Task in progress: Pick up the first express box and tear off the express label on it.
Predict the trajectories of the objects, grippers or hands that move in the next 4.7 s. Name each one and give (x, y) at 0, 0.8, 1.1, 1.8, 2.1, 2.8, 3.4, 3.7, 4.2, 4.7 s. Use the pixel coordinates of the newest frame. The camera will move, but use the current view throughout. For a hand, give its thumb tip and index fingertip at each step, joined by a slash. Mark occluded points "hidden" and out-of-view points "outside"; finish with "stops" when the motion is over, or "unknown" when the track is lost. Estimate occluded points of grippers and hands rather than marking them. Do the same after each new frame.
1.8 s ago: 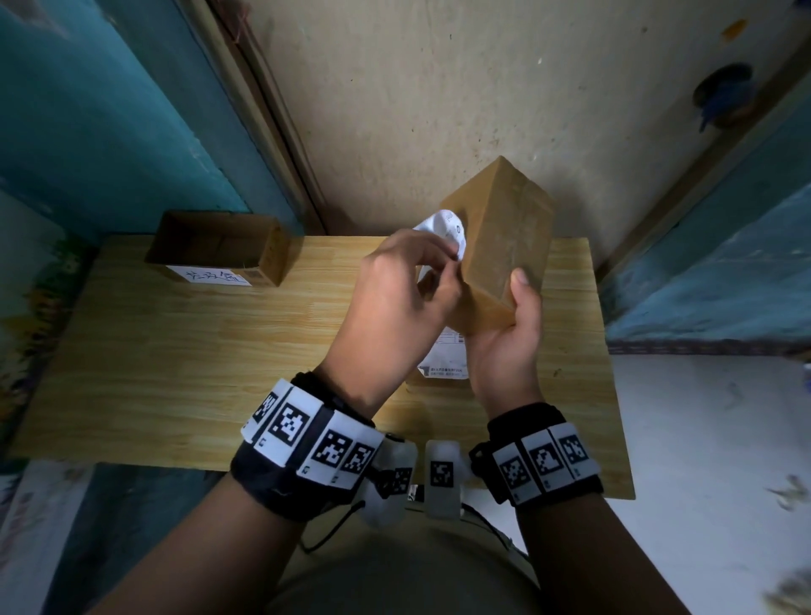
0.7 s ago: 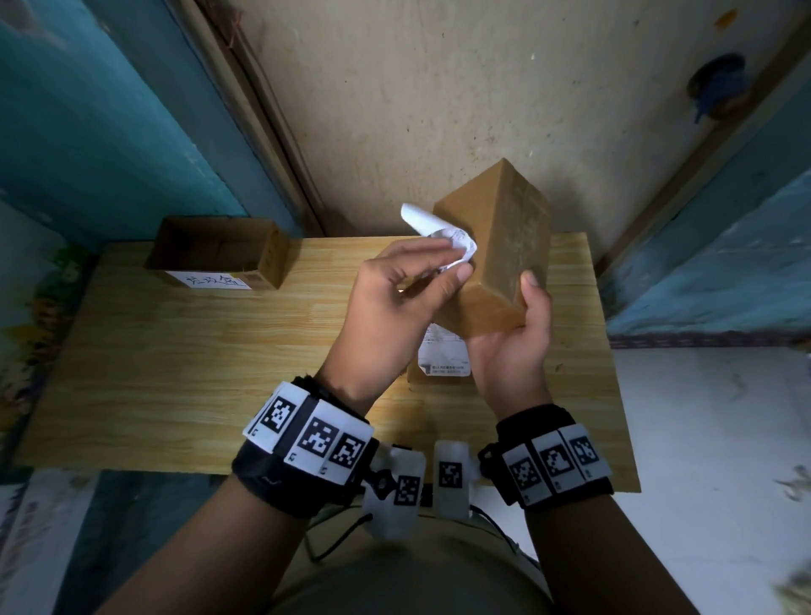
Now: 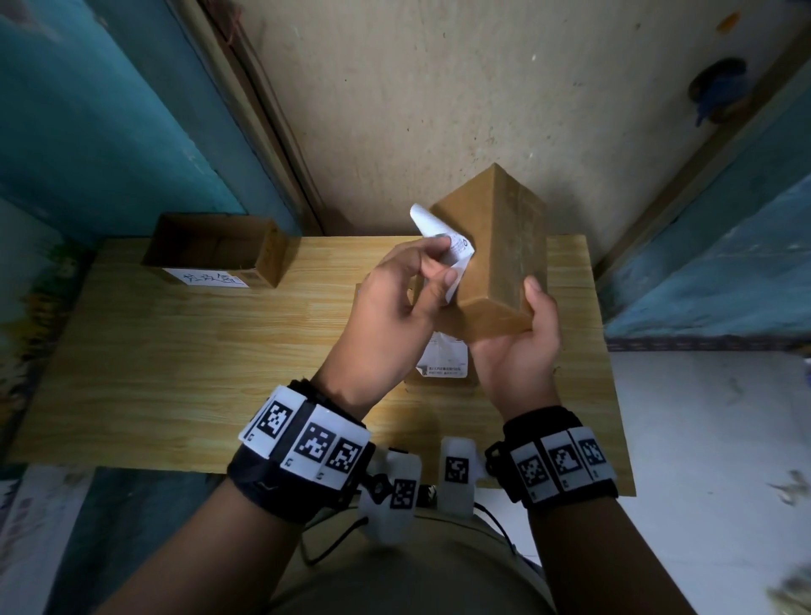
plain brown cardboard box: (489, 251) (484, 255) (480, 249) (480, 247) (480, 248) (477, 257) (478, 259) (476, 258) (455, 255) (361, 161)
white express label: (446, 245) (442, 246) (443, 238) (446, 231) (445, 231) (439, 240) (439, 246) (446, 239) (412, 224) (276, 67)
left hand: (445, 271)/(443, 289) (436, 259)/(436, 279) (434, 251)/(432, 274) (431, 245)/(430, 267) (428, 246)/(428, 266) (429, 250)/(425, 270) (425, 260)/(432, 267) (461, 294)/(444, 243) (413, 260)/(379, 299) (290, 118)/(230, 166)
right hand: (524, 278)/(480, 259) (521, 272)/(482, 261) (524, 269)/(480, 254) (520, 257)/(479, 255) (522, 261)/(481, 256) (521, 279)/(479, 261) (523, 281)/(478, 265) (523, 278)/(477, 263) (511, 267)/(459, 253) (406, 135)/(355, 164)

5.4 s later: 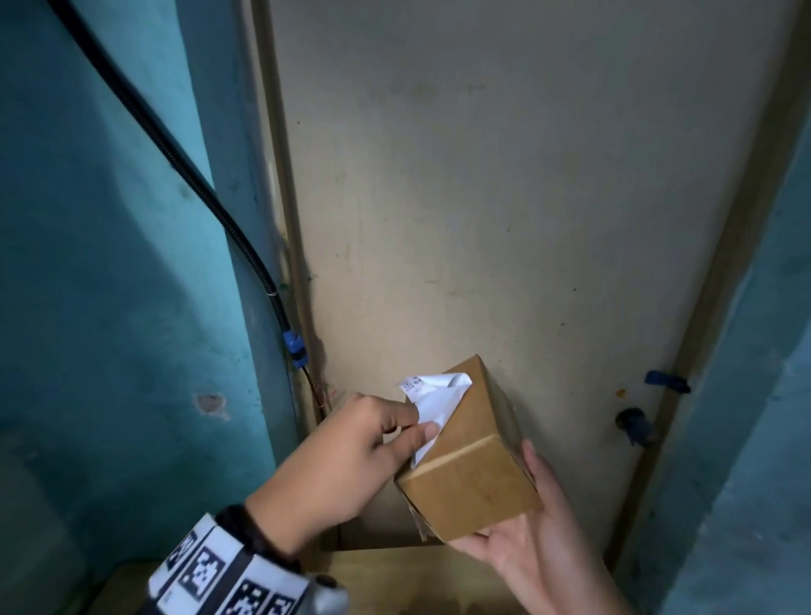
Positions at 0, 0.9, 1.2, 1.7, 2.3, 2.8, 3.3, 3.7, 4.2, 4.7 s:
plain brown cardboard box: (469, 450) (480, 409) (469, 388) (465, 402) (468, 417) (461, 421) (461, 425) (455, 440) (455, 472) (456, 513)
white express label: (436, 402) (432, 359) (416, 347) (411, 363) (417, 381) (411, 386) (411, 396) (405, 412) (407, 447) (407, 489)
left hand: (443, 424)/(388, 453) (435, 387)/(378, 434) (412, 375)/(357, 426) (413, 389)/(343, 425) (418, 406)/(352, 436) (407, 408)/(353, 445) (408, 418)/(349, 451) (404, 431)/(347, 464) (413, 464)/(357, 495) (410, 502)/(365, 535)
right hand: (518, 433)/(463, 426) (537, 395)/(493, 398) (530, 381)/(485, 372) (524, 393)/(485, 385) (523, 408)/(492, 395) (508, 406)/(490, 418) (505, 411)/(476, 410) (492, 423)/(467, 425) (490, 452)/(460, 455) (491, 486)/(459, 496)

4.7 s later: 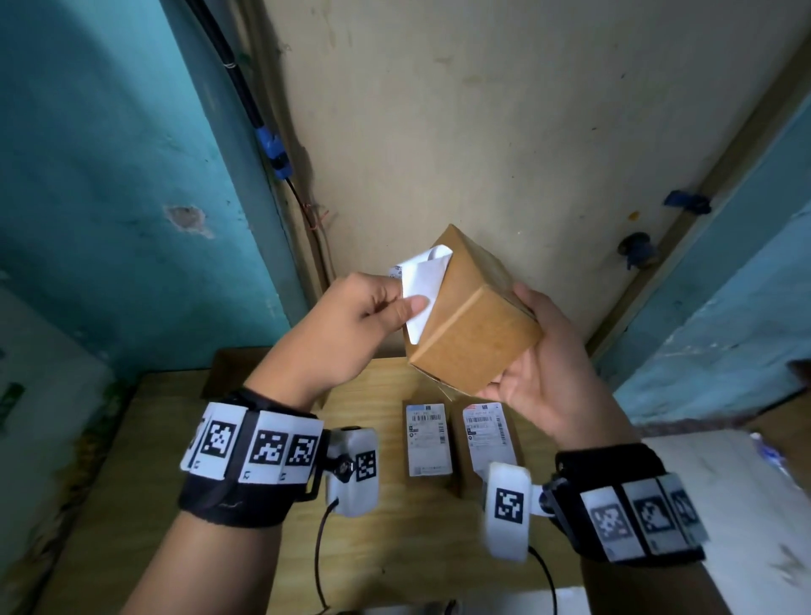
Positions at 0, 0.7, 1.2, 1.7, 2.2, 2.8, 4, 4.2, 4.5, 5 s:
plain brown cardboard box: (469, 313) (469, 331) (472, 338) (474, 337) (472, 334) stops
white express label: (423, 285) (422, 306) (421, 315) (419, 317) (416, 312) (421, 307) (414, 302) (412, 302) (409, 304) (405, 302)
left hand: (427, 297)/(379, 328) (419, 317)/(409, 356) (417, 320)/(398, 359) (410, 319)/(395, 357) (416, 306)/(394, 347) (421, 303)/(401, 339) (400, 300)/(406, 332) (401, 298)/(393, 337) (396, 302)/(389, 335) (392, 300)/(391, 327)
right hand: (511, 285)/(471, 300) (520, 303)/(474, 314) (521, 310)/(474, 320) (525, 313)/(479, 320) (520, 308)/(477, 317) (530, 307)/(483, 315) (526, 302)/(481, 309) (524, 305)/(481, 313) stops

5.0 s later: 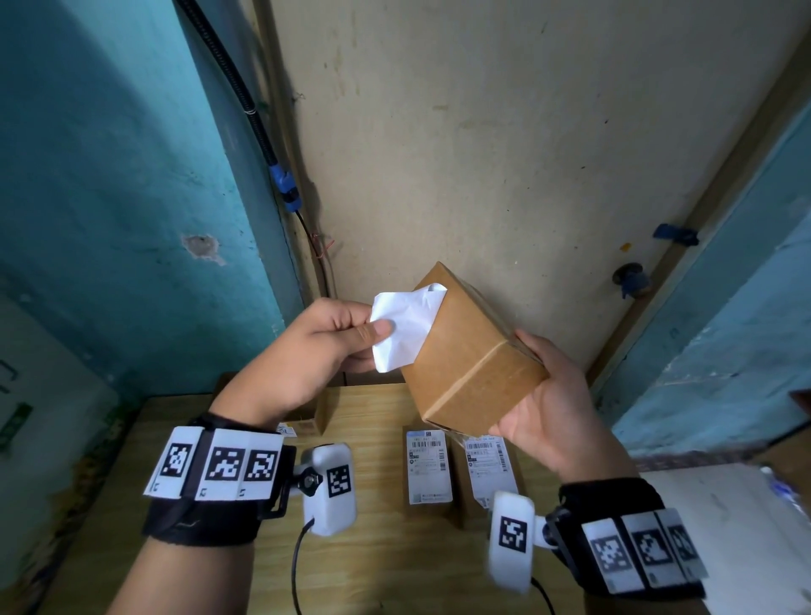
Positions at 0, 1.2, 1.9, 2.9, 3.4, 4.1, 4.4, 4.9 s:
plain brown cardboard box: (470, 351) (467, 359) (468, 363) (470, 374) (466, 374) (469, 359) (445, 379) (448, 382)
white express label: (405, 325) (394, 332) (391, 335) (391, 339) (385, 333) (378, 333) (345, 388) (414, 325)
left hand: (394, 322)/(392, 348) (376, 324)/(368, 362) (371, 326)/(389, 340) (366, 336)/(391, 347) (344, 333)/(381, 336) (349, 340)/(370, 328) (381, 348)/(370, 346) (416, 332)/(409, 344)
right hand: (519, 332)/(475, 337) (518, 342)/(475, 342) (519, 350)/(473, 348) (524, 359)/(475, 356) (519, 364)/(464, 358) (516, 361)/(471, 352) (474, 398)/(448, 370) (424, 395)/(469, 332)

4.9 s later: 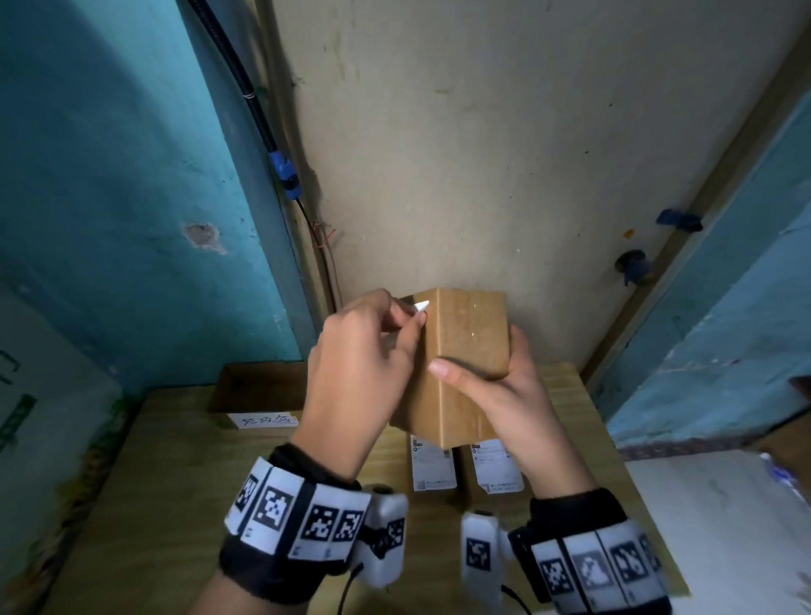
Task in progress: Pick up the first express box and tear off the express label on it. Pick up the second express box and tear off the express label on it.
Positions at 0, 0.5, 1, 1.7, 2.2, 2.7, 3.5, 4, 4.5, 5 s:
plain brown cardboard box: (454, 365) (445, 366) (434, 367) (436, 373) (483, 343) (436, 359) (409, 411) (399, 425) (404, 432) (415, 440)
white express label: (419, 308) (430, 317) (398, 335) (375, 357) (261, 329) (239, 362) (248, 373) (253, 379) (248, 386) (299, 404)
left hand: (422, 316)/(414, 328) (432, 314)/(415, 331) (404, 292)/(387, 317) (362, 296)/(343, 320) (227, 288)/(246, 297) (218, 320)/(246, 331) unknown
right hand: (431, 378)/(474, 316) (417, 382)/(489, 302) (436, 373)/(465, 314) (462, 380)/(465, 326) (509, 356)/(520, 325) (466, 363)/(471, 334) (431, 415)/(447, 380) (424, 428)/(438, 394) (432, 434)/(443, 396) (441, 443)/(454, 399)

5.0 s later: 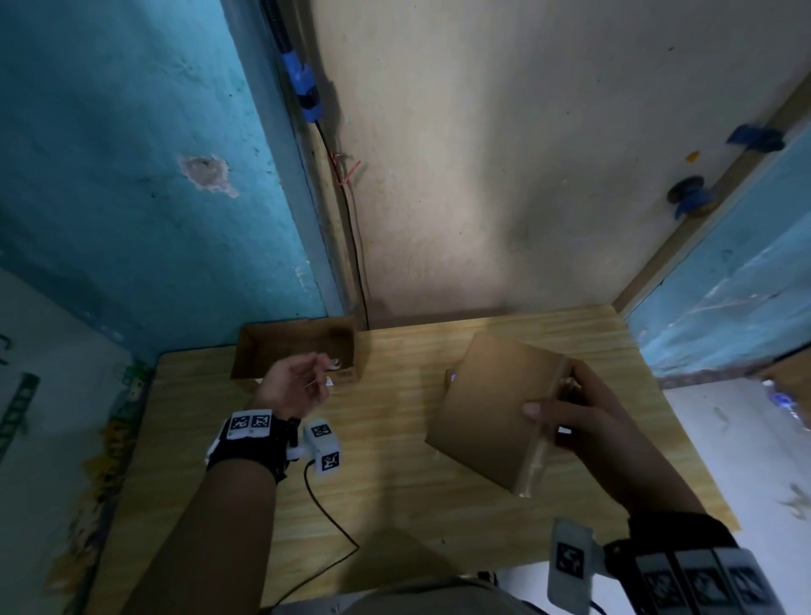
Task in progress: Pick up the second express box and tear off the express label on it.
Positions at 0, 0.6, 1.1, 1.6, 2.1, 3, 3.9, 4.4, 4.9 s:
plain brown cardboard box: (499, 412) (512, 408) (497, 391) (428, 405) (436, 403) (437, 407) (440, 413) stops
left hand: (319, 359)/(329, 360) (354, 351)/(363, 336) (457, 386)/(448, 362) (409, 413)/(384, 396) (423, 392)/(392, 356) (438, 411)/(404, 365) (472, 384)/(462, 374) (478, 395)/(467, 387) (467, 394)/(467, 393)
right hand: (532, 414)/(530, 361) (534, 403)/(525, 353) (508, 367)/(497, 338) (573, 348)/(543, 360) (538, 410)/(545, 372) (519, 435)/(555, 376) (528, 407)/(547, 369) (563, 385)/(556, 365) (567, 393)/(558, 378)

